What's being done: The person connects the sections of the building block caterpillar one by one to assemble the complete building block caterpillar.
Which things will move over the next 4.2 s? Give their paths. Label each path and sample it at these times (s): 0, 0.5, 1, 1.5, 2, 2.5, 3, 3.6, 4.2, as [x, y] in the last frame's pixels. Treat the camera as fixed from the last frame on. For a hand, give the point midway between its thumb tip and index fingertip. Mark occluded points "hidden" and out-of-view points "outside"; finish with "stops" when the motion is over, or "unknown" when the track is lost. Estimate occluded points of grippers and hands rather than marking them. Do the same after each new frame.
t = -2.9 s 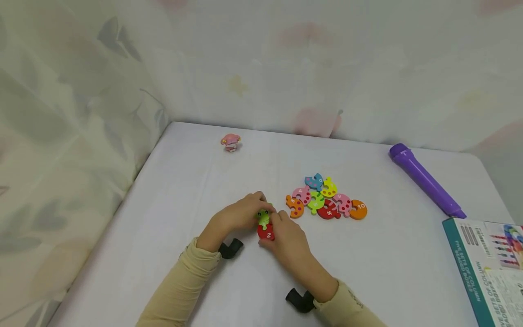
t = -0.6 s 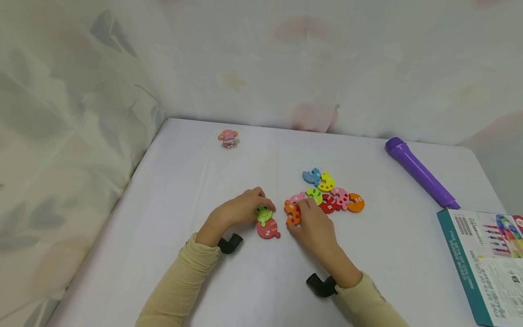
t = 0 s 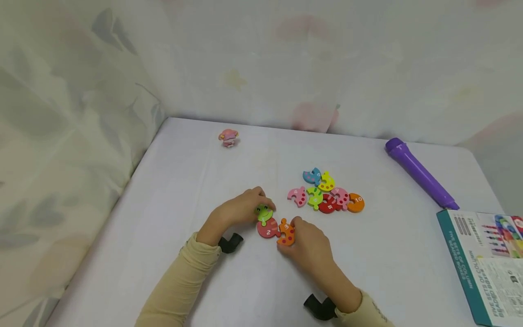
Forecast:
pink dotted number 4 block: [298, 196] [298, 196] [298, 196] [297, 196] [287, 214] [287, 216] stops
right hand: [280, 238] [275, 238] [288, 211] [290, 200] [279, 218] [278, 220] unknown

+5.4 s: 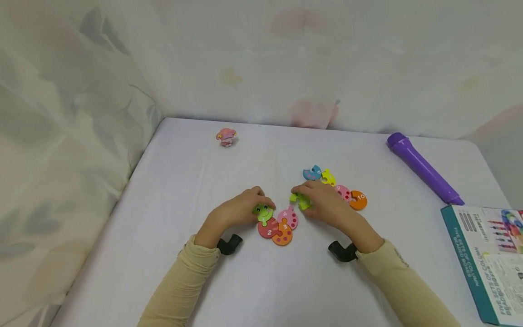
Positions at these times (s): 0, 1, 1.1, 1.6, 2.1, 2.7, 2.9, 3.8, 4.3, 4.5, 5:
blue number 6 block: [312, 174] [312, 174] [312, 174] [312, 174] [311, 177] [311, 210] [312, 211] [307, 214] stops
yellow dotted number 7 block: [328, 178] [328, 178] [328, 178] [328, 178] [328, 178] [328, 178] [328, 178] [328, 178] [326, 182] [326, 183] [327, 211]
right hand: [291, 203] [286, 209] [289, 206] [308, 176] [307, 178] [305, 212] [306, 214] [303, 216] [317, 182] [316, 182] [316, 210]

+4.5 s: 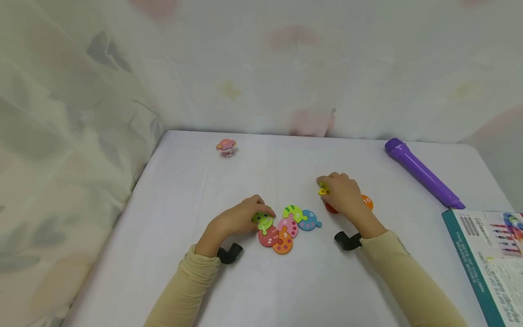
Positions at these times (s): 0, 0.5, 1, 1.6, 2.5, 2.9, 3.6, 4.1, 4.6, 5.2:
yellow dotted number 7 block: [324, 189] [324, 216] [321, 227] stops
pink dotted number 9 block: [345, 199] [345, 199] [345, 199] [345, 199] hidden hidden hidden [349, 198] [343, 198] [330, 200]
right hand: [315, 189] [314, 216] [312, 229] [320, 222] [328, 207] [323, 211] [318, 215] [337, 196] [334, 200] [321, 204]

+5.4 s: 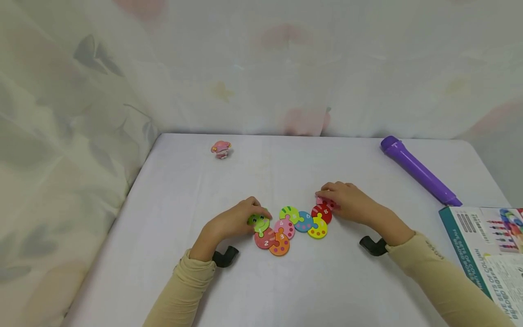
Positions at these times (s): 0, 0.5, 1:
orange number 10 tail block: hidden [360, 202] [348, 208]
right hand: [318, 205] [349, 204] [340, 209]

